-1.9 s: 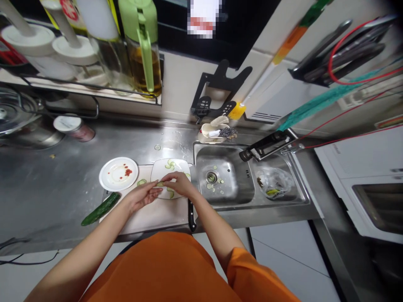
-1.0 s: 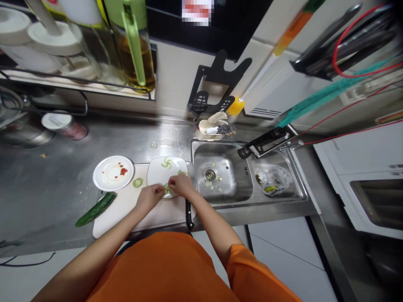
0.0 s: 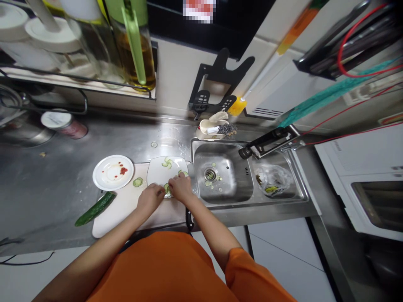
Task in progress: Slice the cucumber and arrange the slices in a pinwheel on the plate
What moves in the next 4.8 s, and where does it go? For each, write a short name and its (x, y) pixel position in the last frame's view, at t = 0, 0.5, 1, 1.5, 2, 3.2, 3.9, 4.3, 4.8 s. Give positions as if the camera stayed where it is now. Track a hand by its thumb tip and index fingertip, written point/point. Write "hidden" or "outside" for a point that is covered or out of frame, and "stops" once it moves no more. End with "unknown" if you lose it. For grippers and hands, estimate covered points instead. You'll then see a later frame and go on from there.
thin cucumber slice: (138, 181) (138, 181) (138, 181) (141, 181) (151, 181) (152, 179) (153, 176) stops
left hand: (163, 192)/(164, 192) (162, 192)/(164, 193) (138, 179)/(137, 180) (139, 180)/(139, 183) (149, 183)/(149, 182) (149, 182)/(148, 179) (149, 177)/(149, 180) (149, 178)/(149, 172) (150, 179)/(150, 175)
right hand: (171, 184)/(170, 186) (170, 185)/(171, 187) (172, 186)/(171, 188) (171, 190)/(169, 192) (154, 181)/(152, 180) (157, 179)/(156, 179) (159, 172)/(158, 173) (160, 171)/(160, 173) (161, 182)/(159, 177)

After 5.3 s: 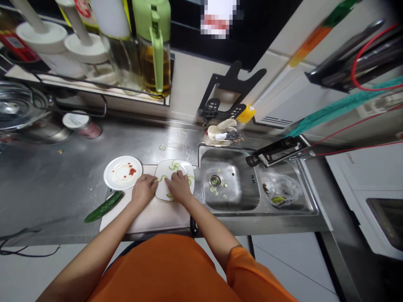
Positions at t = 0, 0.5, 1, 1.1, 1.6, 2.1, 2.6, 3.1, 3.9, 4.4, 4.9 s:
thin cucumber slice: hidden (145, 184) (146, 184) (147, 184) (155, 184) (160, 184) (161, 179) stops
left hand: (156, 182)/(157, 178) (142, 185)/(142, 184) (143, 185)/(142, 185) (143, 185)/(144, 186) (152, 188)/(152, 187) (161, 183)/(159, 183) (159, 177)/(158, 176) (159, 175)/(159, 178) (159, 175)/(158, 173) (150, 173)/(151, 175) unknown
right hand: (169, 184)/(166, 181) (171, 187)/(167, 184) (168, 190)/(166, 191) (167, 190)/(166, 191) (158, 185)/(156, 186) (163, 186)/(162, 187) (166, 179)/(165, 180) (167, 178)/(166, 179) (166, 178)/(165, 180) (168, 180)/(165, 183) (170, 188)/(166, 191)

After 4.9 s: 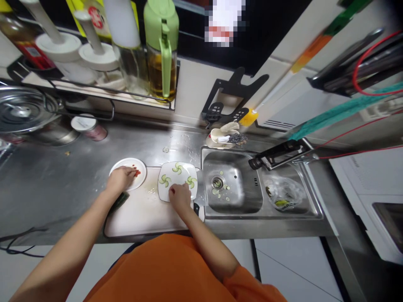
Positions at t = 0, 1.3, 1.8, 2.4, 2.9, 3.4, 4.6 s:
small red garnish piece: hidden (157, 179) (165, 181) stops
right hand: (173, 190)/(170, 193) (172, 188)/(169, 190) (170, 181)/(168, 183) stops

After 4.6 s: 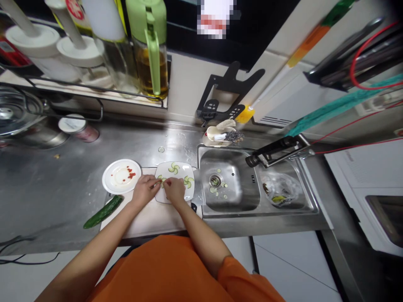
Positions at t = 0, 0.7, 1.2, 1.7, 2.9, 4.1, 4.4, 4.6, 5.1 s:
small red garnish piece: hidden hidden (131, 172) (172, 169) stops
small red garnish piece: hidden hidden hidden hidden hidden hidden hidden (132, 172) (185, 180)
left hand: (159, 182)/(161, 179) (128, 171)/(130, 172) (128, 171)/(128, 172) (169, 169)/(169, 171) (172, 167)/(172, 170) (128, 171)/(128, 170) (128, 171)/(128, 171) (131, 170)/(131, 170) (182, 179)/(184, 180)
right hand: (166, 182)/(164, 184) (169, 186)/(165, 187) (172, 185)/(168, 187) (180, 173)/(177, 174) (179, 167)/(177, 169) (176, 180)/(172, 182) (175, 183)/(171, 185) (176, 190)/(173, 191) (190, 191)/(187, 192)

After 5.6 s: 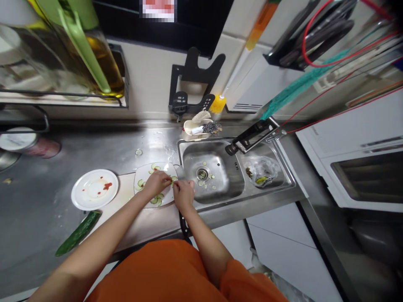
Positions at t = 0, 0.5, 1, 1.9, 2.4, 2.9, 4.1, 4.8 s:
small red garnish piece: (173, 181) (172, 179) (171, 179) (157, 190) stops
small red garnish piece: hidden hidden hidden hidden (103, 190) (125, 196) (155, 200) (155, 201)
left hand: (170, 180)/(171, 181) (170, 180)/(172, 180) (170, 180)/(171, 180) (102, 189)/(102, 187) (101, 190)/(103, 191) (122, 197)/(124, 196) (155, 199)/(157, 199) (155, 199)/(156, 199)
right hand: (175, 184)/(173, 183) (173, 184)/(171, 183) (173, 184)/(171, 182) (165, 193)/(163, 194) (163, 195)/(162, 196) (165, 197)/(164, 198) (159, 199)/(158, 199) (160, 199)/(158, 199)

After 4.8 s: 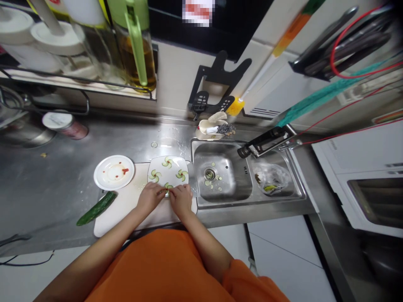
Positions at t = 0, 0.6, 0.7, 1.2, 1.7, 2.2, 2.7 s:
white square plate: (168, 176) (168, 176) (168, 176) (168, 177) (168, 177) (165, 177) (157, 177)
left hand: (165, 190)/(166, 190) (165, 190)/(165, 190) (162, 189)/(162, 189) (149, 187)/(146, 181) (155, 188)/(152, 185) (152, 188)/(149, 185) (142, 190)/(139, 186)
right hand: (170, 190)/(168, 190) (173, 191)/(171, 190) (175, 190)/(173, 190) (190, 188)/(189, 183) (189, 187)/(187, 184) (187, 187)/(185, 184) (182, 187)/(180, 181)

